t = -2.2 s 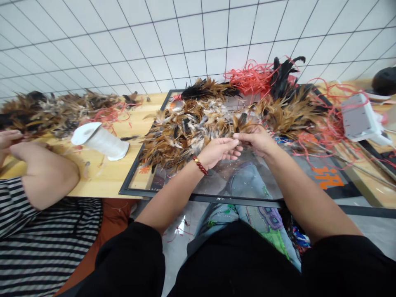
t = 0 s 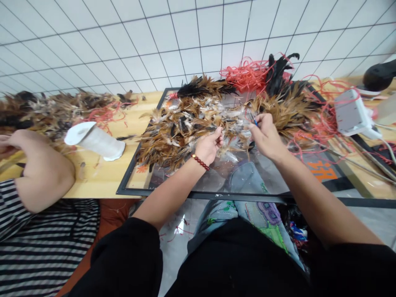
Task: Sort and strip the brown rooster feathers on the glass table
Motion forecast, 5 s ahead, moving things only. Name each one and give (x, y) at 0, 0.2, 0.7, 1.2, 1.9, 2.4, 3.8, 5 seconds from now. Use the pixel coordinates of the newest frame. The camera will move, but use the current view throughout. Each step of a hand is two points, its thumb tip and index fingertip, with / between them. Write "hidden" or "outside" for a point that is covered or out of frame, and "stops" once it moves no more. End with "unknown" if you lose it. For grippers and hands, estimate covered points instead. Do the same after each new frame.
blue utility knife: (254, 124) (238, 135) (232, 139) (232, 137) (233, 137) (233, 137) (233, 136) (282, 148)
right hand: (249, 125)/(249, 119) (237, 138)/(233, 128) (229, 142)/(222, 135) (230, 141)/(223, 133) (233, 136)/(227, 135) (230, 141)/(225, 137) (230, 139)/(224, 139) (240, 139)/(236, 140)

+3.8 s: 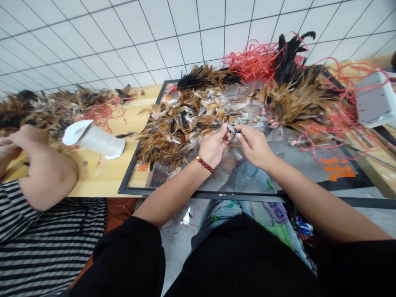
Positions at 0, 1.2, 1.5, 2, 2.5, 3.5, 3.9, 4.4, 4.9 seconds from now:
small bunch of brown feathers: (223, 125) (216, 120) (222, 122) (231, 122) (225, 118) (212, 116) (208, 114) (226, 122) (217, 112)
blue utility knife: (238, 132) (293, 143) stops
left hand: (228, 123)/(228, 127) (229, 122)/(228, 127) (234, 129)/(233, 134) (238, 137)/(235, 143) (238, 129)/(234, 137) (225, 119)/(225, 123) (222, 118)/(221, 122) (240, 133)/(238, 138) (231, 122)/(229, 128)
right hand: (234, 135)/(227, 134) (244, 133)/(240, 135) (242, 132)/(237, 134) (242, 134)/(237, 129) (238, 128)/(240, 130) (236, 139)/(240, 141) (240, 147)/(242, 148) (235, 133)/(241, 133) (257, 140)/(252, 143)

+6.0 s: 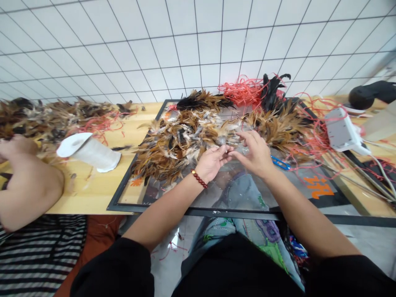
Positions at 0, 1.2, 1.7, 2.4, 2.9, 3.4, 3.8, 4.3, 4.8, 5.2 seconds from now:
small bunch of brown feathers: (219, 138) (224, 140) (205, 129) (217, 135) (225, 143) (224, 136) (222, 137) (220, 136) (219, 134) (222, 137)
left hand: (228, 144)/(228, 148) (232, 155)/(229, 161) (217, 140)/(217, 144) (224, 148)/(222, 154) (231, 158)/(228, 164) (228, 149)/(227, 154) (228, 149)/(228, 153) (226, 148)/(225, 152) (229, 146)/(228, 151) (231, 147)/(230, 152)
right hand: (232, 151)/(234, 136) (233, 154)/(233, 155) (233, 155)/(230, 154) (233, 152)/(231, 154) (232, 151)/(230, 152) (231, 146)/(233, 149) (227, 150)/(231, 148) (226, 151)/(229, 146) (232, 143)/(235, 142) (226, 152)/(228, 138)

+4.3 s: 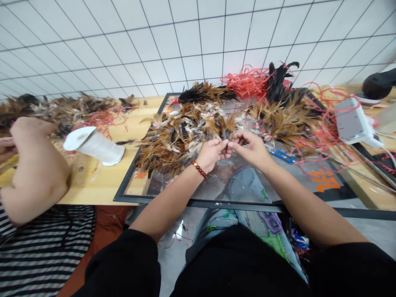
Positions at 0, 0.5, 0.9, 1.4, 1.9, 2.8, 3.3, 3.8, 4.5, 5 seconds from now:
small bunch of brown feathers: (222, 129) (221, 127) (224, 129) (192, 118) (207, 121) (205, 119) (220, 126) (220, 127) (211, 117) (204, 121)
left hand: (229, 141)/(228, 146) (232, 139)/(231, 144) (233, 140)/(232, 145) (205, 125)/(207, 129) (220, 131)/(220, 136) (219, 128)/(217, 133) (227, 139)/(227, 142) (227, 140)/(230, 143) (226, 132)/(225, 139) (214, 130)/(216, 134)
right hand: (228, 144)/(232, 139) (235, 135)/(238, 135) (229, 146)/(230, 131) (232, 147)/(229, 148) (234, 140)/(229, 141) (248, 147)/(245, 146) (241, 129)/(245, 132) (232, 137)/(235, 137) (249, 124)/(250, 127) (231, 142)/(227, 143)

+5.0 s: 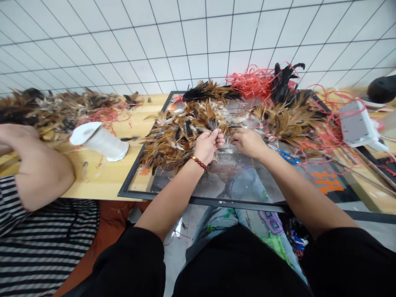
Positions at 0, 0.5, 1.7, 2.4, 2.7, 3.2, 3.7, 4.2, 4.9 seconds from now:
small bunch of brown feathers: (209, 119) (218, 122) (239, 132) (203, 114) (204, 116) (226, 126) (201, 115) stops
left hand: (218, 129)/(220, 132) (226, 135)/(225, 139) (241, 149)/(240, 155) (215, 121)/(215, 128) (216, 124)/(216, 130) (230, 141)/(230, 146) (211, 124)/(213, 129) stops
right hand: (234, 141)/(231, 142) (237, 136)/(234, 137) (232, 142)/(237, 145) (238, 137)/(234, 138) (235, 137)/(230, 139) (234, 136)/(230, 139) (243, 134)/(240, 135) (244, 130)/(240, 123) (245, 134)/(243, 132)

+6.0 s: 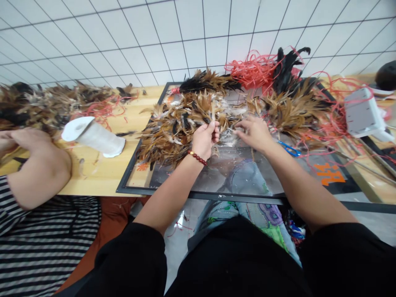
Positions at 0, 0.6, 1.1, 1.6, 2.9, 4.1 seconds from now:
small bunch of brown feathers: (207, 110) (221, 116) (207, 110) (211, 110) (224, 119) (220, 117)
left hand: (215, 120)/(217, 124) (225, 130)/(226, 137) (217, 123)/(220, 127) (219, 125)/(223, 129) (227, 139)/(225, 145) (228, 120)/(228, 129)
right hand: (238, 130)/(236, 129) (232, 128)/(231, 132) (252, 122)/(251, 125) (245, 144)/(245, 145) (228, 141)/(216, 135) (225, 136)/(231, 141)

